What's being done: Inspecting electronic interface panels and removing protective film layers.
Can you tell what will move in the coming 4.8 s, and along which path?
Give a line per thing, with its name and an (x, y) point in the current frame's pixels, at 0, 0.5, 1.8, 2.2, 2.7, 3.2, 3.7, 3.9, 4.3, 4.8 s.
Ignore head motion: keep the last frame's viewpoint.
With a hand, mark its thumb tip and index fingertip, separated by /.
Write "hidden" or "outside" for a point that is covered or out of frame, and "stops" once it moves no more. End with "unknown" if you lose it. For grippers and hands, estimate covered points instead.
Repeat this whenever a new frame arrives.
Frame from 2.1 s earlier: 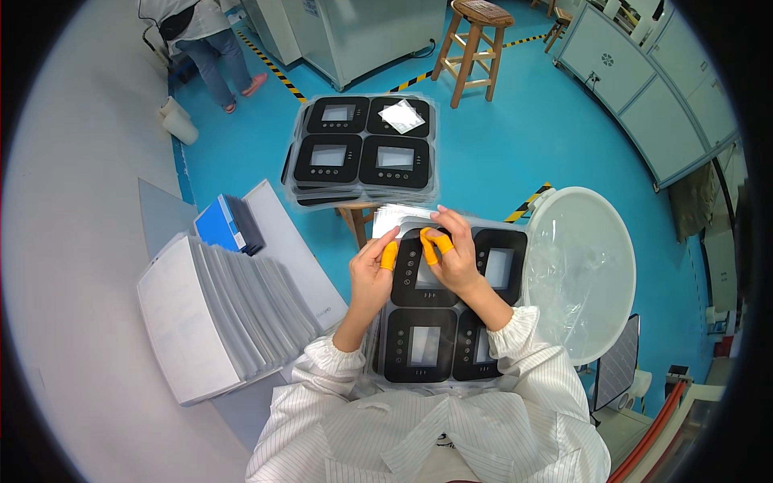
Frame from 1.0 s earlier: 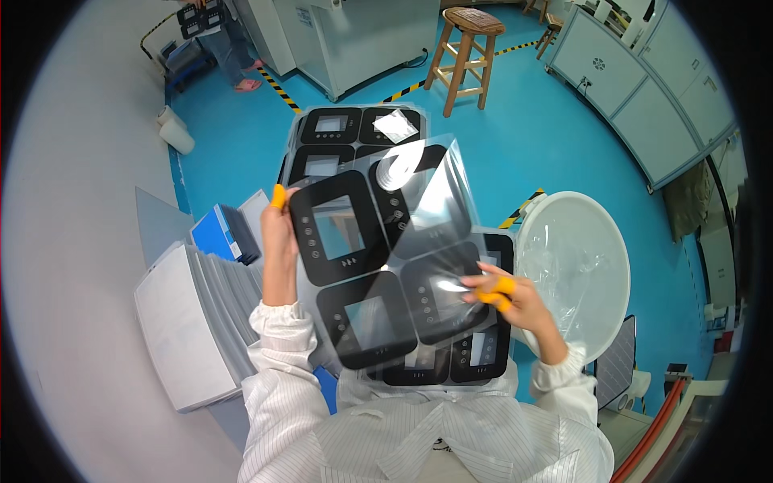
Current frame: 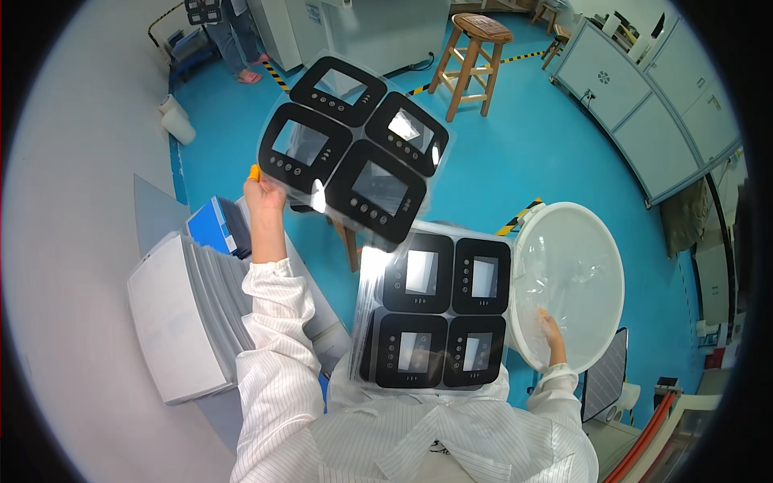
clear sheet with four black panels: (359, 133) (356, 123) (367, 160) (367, 164) (361, 152) stops
left hand: (254, 167)/(261, 155) (274, 168)/(279, 156) (351, 230)/(354, 216) (347, 225)/(356, 227) (347, 220)/(360, 219) (345, 220)/(359, 220) (350, 247)/(356, 233) (358, 259)/(365, 239) (363, 265)/(369, 246) (380, 236)/(390, 229)
right hand: (536, 321)/(538, 310) (577, 305)/(573, 299) (449, 225)/(448, 211) (436, 184)/(436, 179) (434, 161)/(435, 150) (410, 184)/(406, 174) (405, 242)/(395, 227) (403, 244)/(391, 228) (402, 237)/(398, 224) (418, 273)/(411, 261)

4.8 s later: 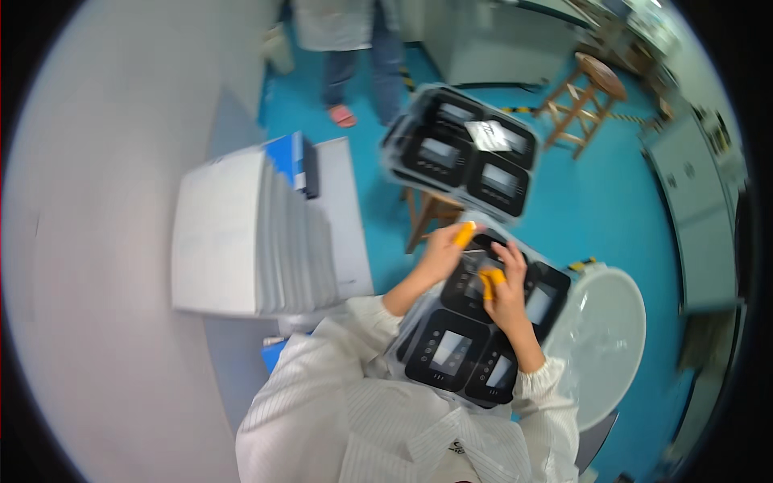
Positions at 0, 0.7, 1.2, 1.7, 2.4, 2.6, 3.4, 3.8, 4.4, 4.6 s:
clear sheet with four black panels: (493, 325) (400, 222) (411, 163) (447, 129) (475, 125) (467, 138) (473, 140) stops
transparent protective film: (493, 321) (543, 326) (608, 393) (573, 362) (579, 358) (577, 351) hidden hidden hidden hidden
left hand: (468, 233)/(477, 231) (293, 160)/(306, 157) (311, 152)/(320, 144) (346, 140)/(358, 128) (386, 148)/(397, 136) (380, 149)/(392, 140) (426, 193)/(433, 180) (465, 256)/(469, 229) stops
right hand: (486, 281)/(488, 268) (628, 365)/(623, 358) (617, 393)/(626, 398) (574, 374)/(574, 368) (598, 381)/(599, 372) (609, 376)/(607, 361) (585, 320)/(587, 311) (503, 262)/(515, 238) (496, 260)/(501, 243) (507, 248)/(509, 237)

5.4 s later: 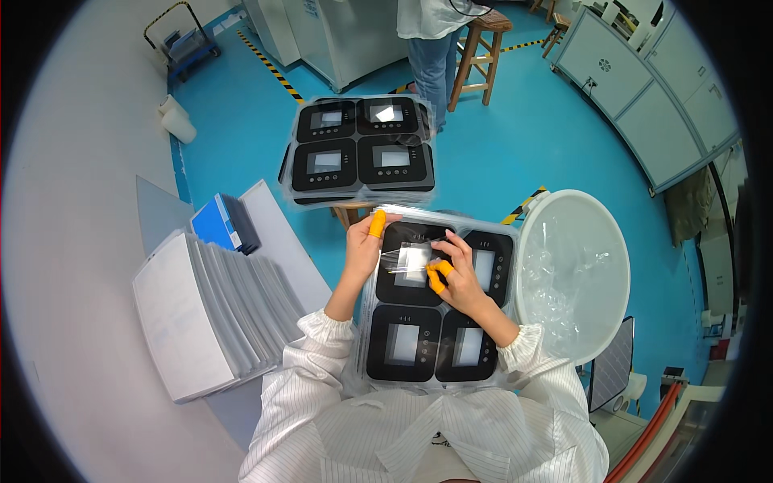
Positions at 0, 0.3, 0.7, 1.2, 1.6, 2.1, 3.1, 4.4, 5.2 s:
clear sheet with four black panels: (444, 309) (446, 307) (421, 277) (319, 102) (366, 104) (355, 135) (366, 135) stops
transparent protective film: (442, 302) (444, 301) (432, 271) (599, 313) (554, 286) (568, 288) (546, 275) hidden hidden
left hand: (381, 217)/(396, 214) (377, 208)/(394, 212) (337, 180)/(352, 182) (239, 154)/(244, 143) (281, 157)/(284, 144) (283, 168)/(279, 163) (334, 238)/(337, 220) (453, 290)/(460, 266) (351, 225)/(363, 215)
right hand: (433, 273)/(435, 265) (445, 266)/(449, 239) (447, 288)/(442, 284) (629, 316)/(628, 309) (546, 303)/(546, 295) (589, 308)/(589, 302) (565, 261)/(561, 256) (417, 228)/(411, 207) (427, 258)/(424, 249)

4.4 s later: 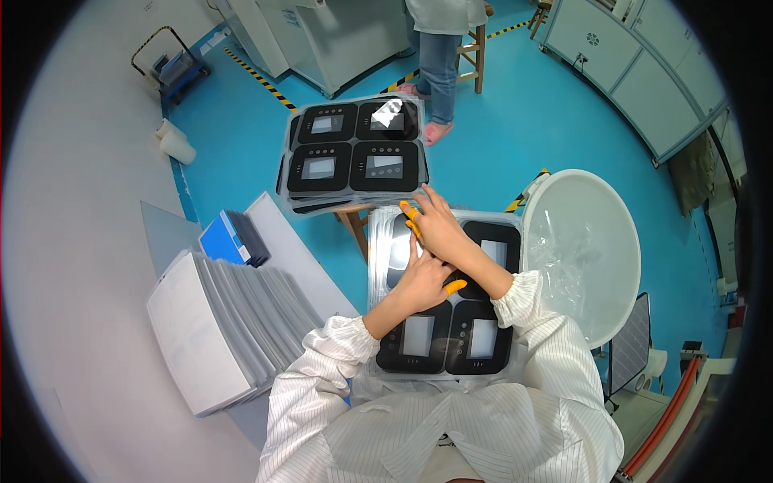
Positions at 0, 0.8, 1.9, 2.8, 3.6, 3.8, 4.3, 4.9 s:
clear sheet with four black panels: (454, 301) (454, 301) (443, 317) (334, 263) (341, 254) (338, 244) (337, 186) (341, 201)
transparent protective film: hidden (449, 298) (439, 312) (425, 306) (506, 292) (521, 291) (543, 304) (524, 304)
left hand: (457, 284)/(462, 260) (348, 230)/(359, 219) (352, 241)/(372, 247) (256, 260)/(259, 252) (244, 242)/(249, 234) (250, 237)/(255, 228) (282, 233)/(283, 226) (284, 240)/(292, 234)
right hand: (415, 226)/(407, 205) (427, 255)/(422, 246) (429, 319)/(418, 312) (500, 338)/(501, 331) (569, 293)/(567, 290) (575, 295)/(574, 292) (548, 317)/(550, 309) (512, 338)/(510, 325)

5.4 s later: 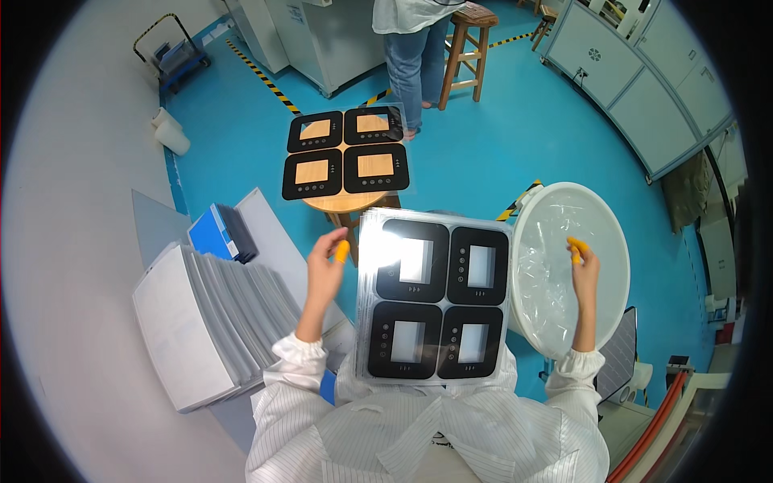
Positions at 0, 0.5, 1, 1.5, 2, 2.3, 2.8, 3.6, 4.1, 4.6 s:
left hand: (345, 246)/(345, 230) (433, 303)/(448, 273) (434, 302)/(445, 274) (433, 300)/(444, 273) (432, 299)/(445, 272) (434, 298)/(446, 271) (432, 296)/(448, 269) (389, 279)/(394, 271) (373, 218)/(385, 211) (373, 205)/(390, 209)
right hand: (572, 251)/(568, 242) (401, 229)/(394, 207) (398, 234)/(386, 215) (395, 230)/(384, 210) (394, 229)/(382, 213) (397, 230)/(378, 219) (398, 229)/(380, 217) (407, 245)/(411, 240) (430, 303)/(435, 297) (435, 284)/(434, 256)

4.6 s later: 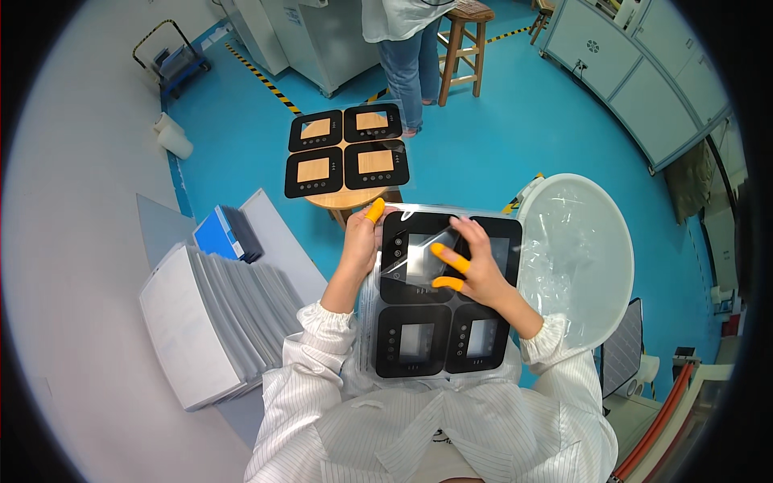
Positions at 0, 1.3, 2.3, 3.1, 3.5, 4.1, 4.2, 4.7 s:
clear sheet with four black panels: (453, 303) (328, 118) (342, 146) stops
transparent protective film: (447, 296) (560, 289) (563, 287) hidden hidden hidden hidden hidden
left hand: (378, 205)/(395, 208) (262, 177)/(264, 165) (293, 214)/(288, 208) (293, 217)/(292, 210) (284, 233)/(284, 230) (368, 217)/(382, 214) (377, 215)/(392, 214) (368, 197)/(382, 198)
right hand: (440, 281)/(439, 253) (550, 285)/(547, 280) (567, 300)/(565, 293) (406, 232)/(403, 204) (396, 231)/(393, 214) (407, 253)/(408, 244) (409, 253)/(412, 242) (416, 250)/(410, 242)

